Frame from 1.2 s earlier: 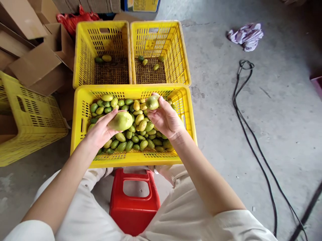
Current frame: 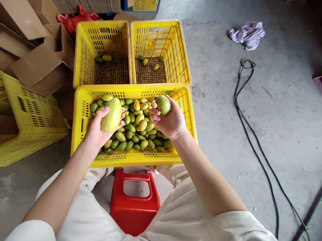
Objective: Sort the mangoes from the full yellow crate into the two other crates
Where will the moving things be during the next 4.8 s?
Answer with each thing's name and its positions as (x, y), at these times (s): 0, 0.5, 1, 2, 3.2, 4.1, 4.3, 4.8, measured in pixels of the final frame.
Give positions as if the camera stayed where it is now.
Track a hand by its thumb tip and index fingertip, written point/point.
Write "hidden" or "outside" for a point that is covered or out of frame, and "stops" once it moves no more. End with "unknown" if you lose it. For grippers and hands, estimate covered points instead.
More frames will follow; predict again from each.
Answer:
small green mango with dark spots: (163, 104) (161, 105) (161, 105) (162, 105) (160, 104) (155, 106) stops
left hand: (111, 105)/(117, 104) (107, 99)/(119, 102) (97, 98)/(117, 107) (98, 95)/(115, 99) (110, 105)/(115, 98) (102, 98)/(114, 101) (100, 96)/(113, 102) (106, 99)/(112, 101)
right hand: (162, 89)/(157, 98) (163, 86)/(155, 98) (163, 84)/(155, 98) (162, 86)/(155, 99) (162, 85)/(152, 98) (155, 93)/(155, 97) (158, 87)/(153, 95) (158, 87)/(151, 96)

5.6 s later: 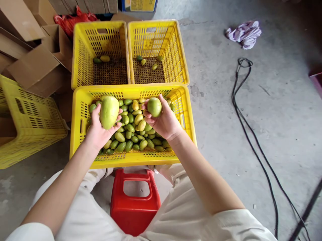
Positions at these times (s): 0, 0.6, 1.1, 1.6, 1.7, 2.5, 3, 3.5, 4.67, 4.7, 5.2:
large yellow-green mango: (109, 112) (108, 115) (114, 118) (117, 114) (117, 114) (106, 113) (108, 116) (115, 114) (109, 118) (110, 119) (113, 116)
small green mango with dark spots: (154, 106) (153, 108) (154, 110) (147, 108) (146, 106) (147, 105) (152, 105) (148, 106) (153, 106) (153, 106) (160, 104)
left hand: (103, 99)/(114, 106) (97, 98)/(117, 105) (109, 104)/(120, 110) (108, 101)/(116, 106) (104, 100)/(114, 106) (93, 96)/(101, 93) (103, 106)/(113, 104) (107, 102)/(111, 105) (103, 108)/(113, 106) (105, 109)/(114, 107) (110, 103)/(118, 110)
right hand: (156, 87)/(145, 100) (153, 85)/(148, 105) (154, 86)/(145, 108) (147, 99)/(145, 98) (147, 99)/(146, 95) (149, 96)/(146, 96) (150, 92)/(148, 97) (148, 96)/(147, 96) (155, 98)/(147, 93) (155, 98)/(147, 94) (158, 90)/(153, 102)

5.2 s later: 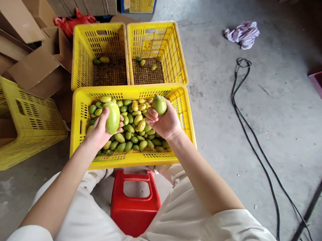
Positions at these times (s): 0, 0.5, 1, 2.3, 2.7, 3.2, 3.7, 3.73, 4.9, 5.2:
large yellow-green mango: (112, 117) (114, 114) (114, 111) (107, 113) (109, 115) (105, 112) (107, 116) (107, 116) (109, 116) (116, 118)
small green mango with dark spots: (159, 104) (159, 106) (154, 107) (155, 106) (153, 109) stops
left hand: (110, 104)/(118, 111) (111, 103)/(115, 109) (111, 103)/(112, 107) (99, 102)/(113, 105) (99, 104)/(115, 106) (108, 108)/(107, 104) (104, 108)/(111, 111) (103, 108)/(111, 111) (113, 115)/(111, 111) (116, 113)/(119, 112)
right hand: (157, 91)/(152, 103) (158, 90)/(153, 99) (157, 99)/(151, 93) (155, 88)/(152, 103) (152, 93)/(143, 100) (147, 97)/(151, 105) (150, 96)/(148, 106) (151, 96)/(148, 106) (150, 98)/(145, 110) (158, 92)/(148, 108)

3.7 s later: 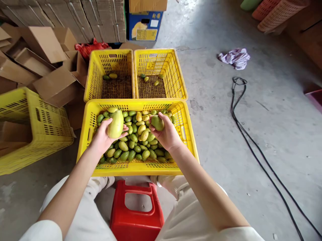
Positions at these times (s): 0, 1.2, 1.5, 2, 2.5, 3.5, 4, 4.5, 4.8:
large yellow-green mango: (116, 125) (118, 125) (124, 126) (120, 122) (117, 127) (121, 125) (121, 124) (118, 126) (119, 127)
left hand: (114, 117)/(120, 120) (122, 124)/(120, 120) (124, 122)/(126, 122) (117, 114)/(120, 118) (110, 115)/(119, 119) (118, 115)/(122, 118) (117, 113)/(120, 119) (114, 115)/(122, 118) (114, 117)/(127, 117)
right hand: (155, 110)/(153, 118) (155, 111)/(150, 121) (162, 106)/(152, 119) (154, 113)/(155, 118) (156, 111)/(153, 115) (157, 108)/(155, 118) (158, 111)/(155, 116) (155, 116)/(151, 116) (152, 112)/(153, 121)

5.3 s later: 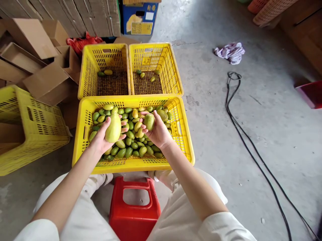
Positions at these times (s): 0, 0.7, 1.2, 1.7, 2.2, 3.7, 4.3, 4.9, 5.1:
large yellow-green mango: (113, 127) (113, 127) (117, 129) (114, 129) (117, 128) (115, 127) (117, 123) stops
left hand: (111, 112)/(119, 117) (110, 112)/(119, 118) (117, 119)/(120, 122) (113, 116)/(120, 120) (113, 117)/(122, 122) (110, 117)/(121, 119) (113, 117)/(120, 116) (117, 121)/(121, 119) (116, 119)/(122, 121)
right hand: (148, 105)/(142, 114) (147, 108)/(147, 116) (148, 109)/(146, 114) (150, 103)/(146, 117) (148, 106)/(143, 116) (146, 113)/(148, 116) (145, 110)/(143, 115) (145, 110)/(145, 115) (147, 110)/(147, 118)

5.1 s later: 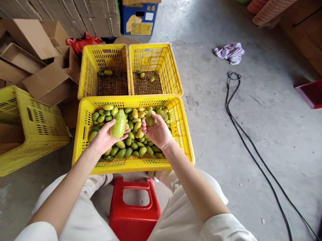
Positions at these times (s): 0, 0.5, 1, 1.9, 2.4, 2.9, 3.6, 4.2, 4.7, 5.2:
large yellow-green mango: (119, 124) (115, 123) (109, 126) (110, 113) (117, 84) hidden hidden hidden hidden hidden
small green mango with dark spots: (150, 119) (146, 118) (147, 125) (148, 76) hidden hidden hidden hidden hidden hidden
plump pale green mango: hidden hidden hidden hidden hidden hidden hidden (111, 136) (120, 126) (118, 127)
oval green mango: hidden hidden hidden hidden hidden hidden hidden (151, 149) (156, 120) (153, 120)
left hand: (116, 119)/(122, 121) (110, 116)/(116, 117) (106, 124)/(114, 121) (106, 109)/(109, 110) (111, 81)/(111, 77) (109, 135)/(106, 133) (111, 134)/(110, 132) (116, 140)/(114, 133) (116, 119)/(119, 113) (116, 117)/(119, 115)
right hand: (147, 110)/(147, 118) (146, 110)/(142, 114) (145, 119)/(146, 119) (150, 110)/(149, 108) (159, 126)/(158, 125) (147, 143)/(148, 141) unknown

